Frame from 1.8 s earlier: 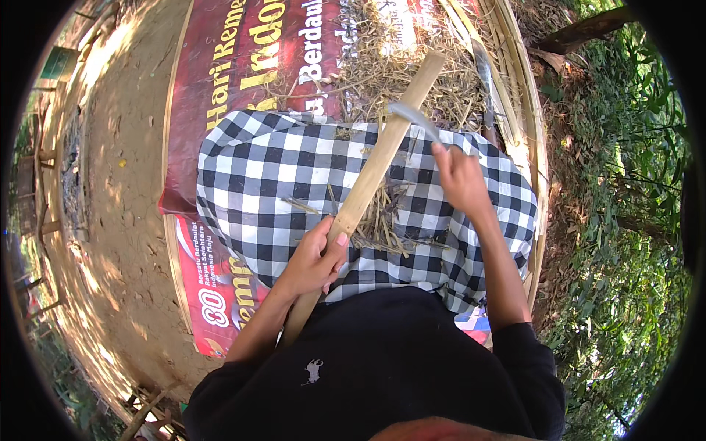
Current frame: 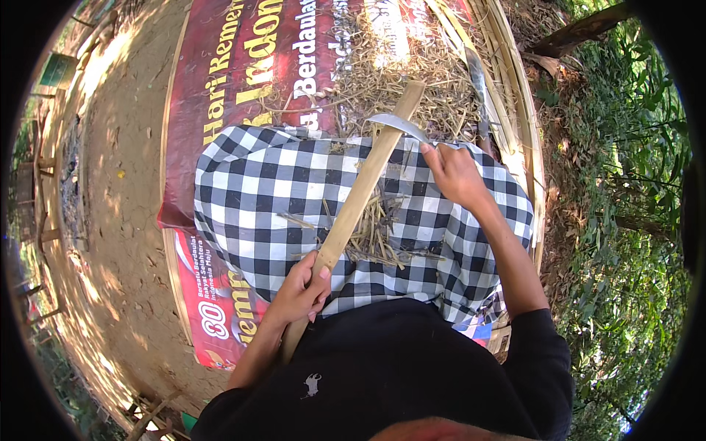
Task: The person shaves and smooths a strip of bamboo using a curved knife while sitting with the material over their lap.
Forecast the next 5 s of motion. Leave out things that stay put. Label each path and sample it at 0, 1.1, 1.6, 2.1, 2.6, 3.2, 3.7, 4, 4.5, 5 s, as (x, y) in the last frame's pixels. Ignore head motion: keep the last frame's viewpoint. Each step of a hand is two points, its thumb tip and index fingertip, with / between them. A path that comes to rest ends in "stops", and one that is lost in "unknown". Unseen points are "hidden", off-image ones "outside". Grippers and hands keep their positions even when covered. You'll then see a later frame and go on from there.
long flat bamboo strip: (349, 216) (354, 184) (357, 197) (362, 203) (360, 210) (361, 218) (366, 223) (365, 221) (362, 210) (371, 193)
small curved knife: (417, 133) (369, 220) (391, 181) (381, 195) (391, 179) (431, 125) (443, 108) (425, 114) (463, 116) (462, 167)
left hand: (333, 270)/(337, 271) (329, 216)/(349, 238) (333, 222)/(347, 243) (336, 231)/(347, 255) (333, 240)/(342, 262) (336, 251)/(344, 273) (337, 256)/(342, 278) (337, 255)/(341, 277) (338, 246)/(341, 267) (353, 231)/(352, 238)
right hand: (441, 135)/(450, 153) (374, 237)/(398, 241) (397, 192)/(418, 204) (401, 188)/(423, 198) (407, 180)/(430, 195) (435, 144)/(453, 164) (439, 127)/(456, 146) (432, 127)/(448, 144) (467, 130)/(473, 148) (457, 190)/(455, 216)

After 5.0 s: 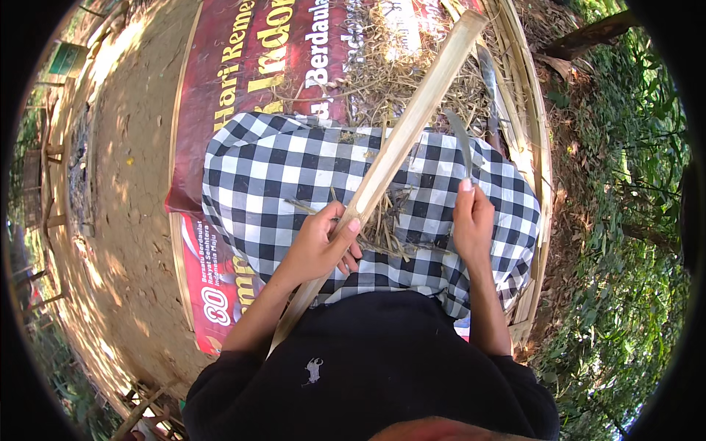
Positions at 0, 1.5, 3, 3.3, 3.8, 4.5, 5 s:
long flat bamboo strip: (375, 183) (361, 193) (361, 206) (358, 209) (357, 216) (345, 191) (344, 174)
small curved knife: (467, 160) (405, 166) (404, 154) (426, 122) (414, 133) (457, 120) (372, 209)
left hand: (357, 220)/(355, 228) (356, 217)/(356, 224) (351, 245)/(349, 251) (348, 249)/(349, 255) (349, 250)/(343, 258) (335, 221)/(344, 230) (330, 202)/(347, 216)
right hand: (461, 182)/(459, 209) (404, 182)/(422, 196) (426, 150)/(442, 171) (435, 137)/(449, 155) (423, 143)/(442, 158) (461, 140)/(469, 172) (378, 225)/(400, 235)

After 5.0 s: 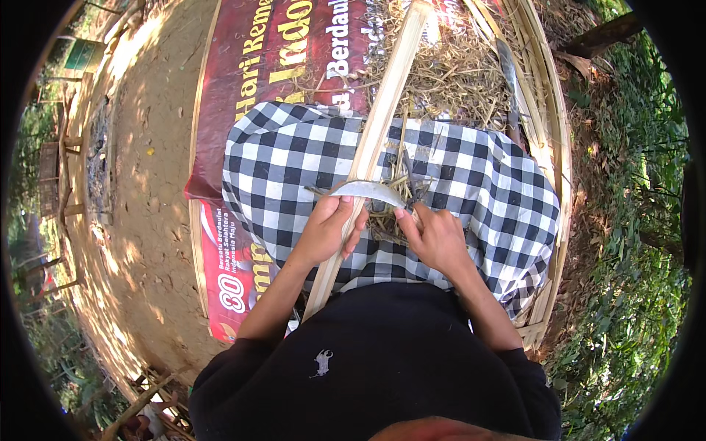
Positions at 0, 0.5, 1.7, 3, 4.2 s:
long flat bamboo strip: (364, 162) (362, 155) (350, 147) (408, 175) (406, 189)
small curved knife: (392, 198) (394, 184) (376, 167) (509, 102) (470, 161)
left hand: (349, 189)/(367, 204) (352, 188)/(368, 196) (337, 179)/(359, 189) (378, 212)/(398, 227) (378, 210)/(393, 232)
right hand: (397, 215)/(419, 226) (397, 195)/(421, 199) (384, 180)/(409, 189) (511, 118)/(512, 143) (478, 155)/(487, 166)

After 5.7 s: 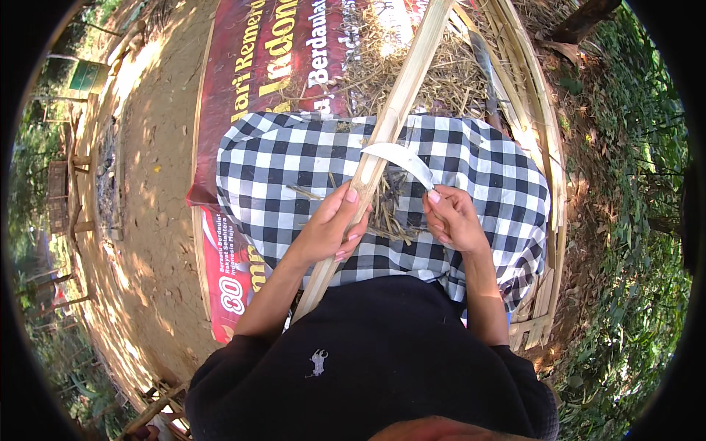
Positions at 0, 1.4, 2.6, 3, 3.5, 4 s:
long flat bamboo strip: (375, 160) (378, 188) (401, 199) (356, 179) (367, 167) (376, 171)
small curved knife: (419, 171) (422, 164) (513, 108) (454, 136) (434, 150) (451, 132)
left hand: (354, 189)/(371, 207) (350, 230)/(363, 248) (362, 246)/(370, 266) (331, 222)/(353, 227) (345, 199)/(363, 203) (385, 161)/(399, 169)
right hand: (433, 191)/(428, 214) (448, 173)/(445, 203) (495, 140)/(484, 166) (458, 156)/(454, 174) (444, 170)/(452, 160) (457, 144)/(473, 152)

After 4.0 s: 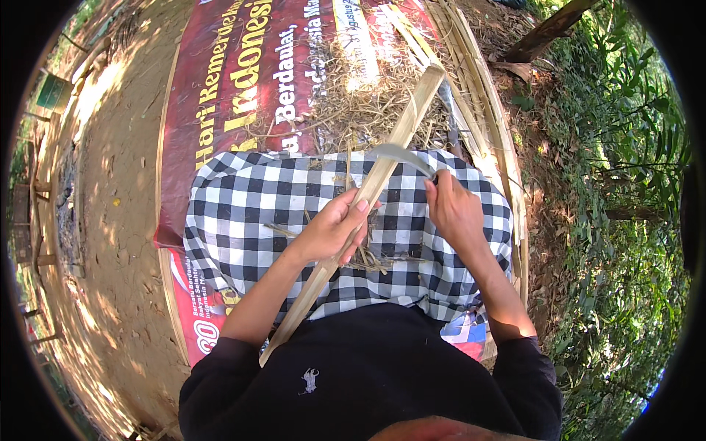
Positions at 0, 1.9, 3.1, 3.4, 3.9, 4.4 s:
long flat bamboo strip: (355, 209) (344, 224) (335, 223) (335, 225) (347, 221) (333, 222)
small curved knife: (422, 168) (361, 181) (368, 158) (344, 189) (379, 138) (391, 118)
left hand: (365, 200)/(375, 206) (347, 216)/(354, 227) (342, 216)/(347, 228) (345, 218)/(350, 231) (358, 213)/(359, 227) (335, 215)/(337, 232)
right hand: (428, 179)/(443, 185) (393, 183)/(414, 182) (396, 186)/(408, 204) (386, 201)/(403, 202) (410, 156)/(427, 154) (415, 142)/(418, 164)

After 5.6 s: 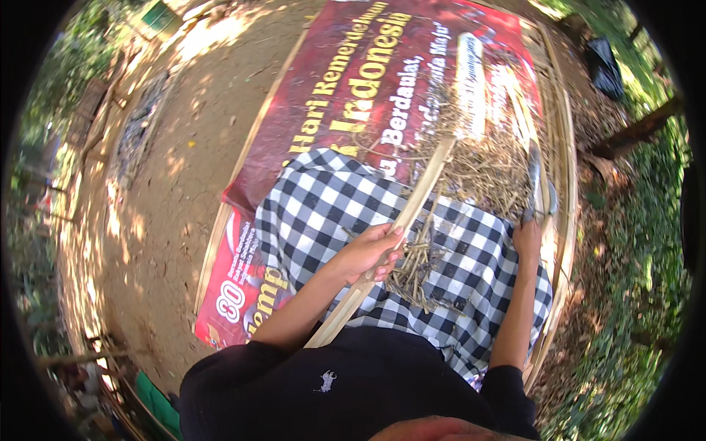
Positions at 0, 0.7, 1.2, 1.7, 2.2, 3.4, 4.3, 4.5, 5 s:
long flat bamboo strip: (394, 237) (371, 241) (383, 243) (382, 242) (388, 240) (414, 268) (410, 233) (413, 226) (425, 226)
machete with brown handle: (533, 185) (533, 185) (533, 185) (566, 193) (480, 181) (530, 183) (541, 184) (528, 190) (518, 196)
left hand: (404, 229)/(400, 244) (386, 220)/(397, 229) (396, 228)/(404, 234) (393, 221)/(405, 230) (400, 216)/(408, 236) (407, 267)/(404, 289) (403, 227)/(413, 248) (404, 221)/(412, 245) (417, 223)/(423, 246)
right hand: (523, 224)/(529, 225) (539, 216)/(537, 225) (532, 217)/(541, 227) (571, 209)/(564, 212) (481, 239)/(496, 251) (534, 229)/(541, 231) (528, 211)/(535, 222) (521, 214)/(528, 223) (539, 229)/(547, 234)

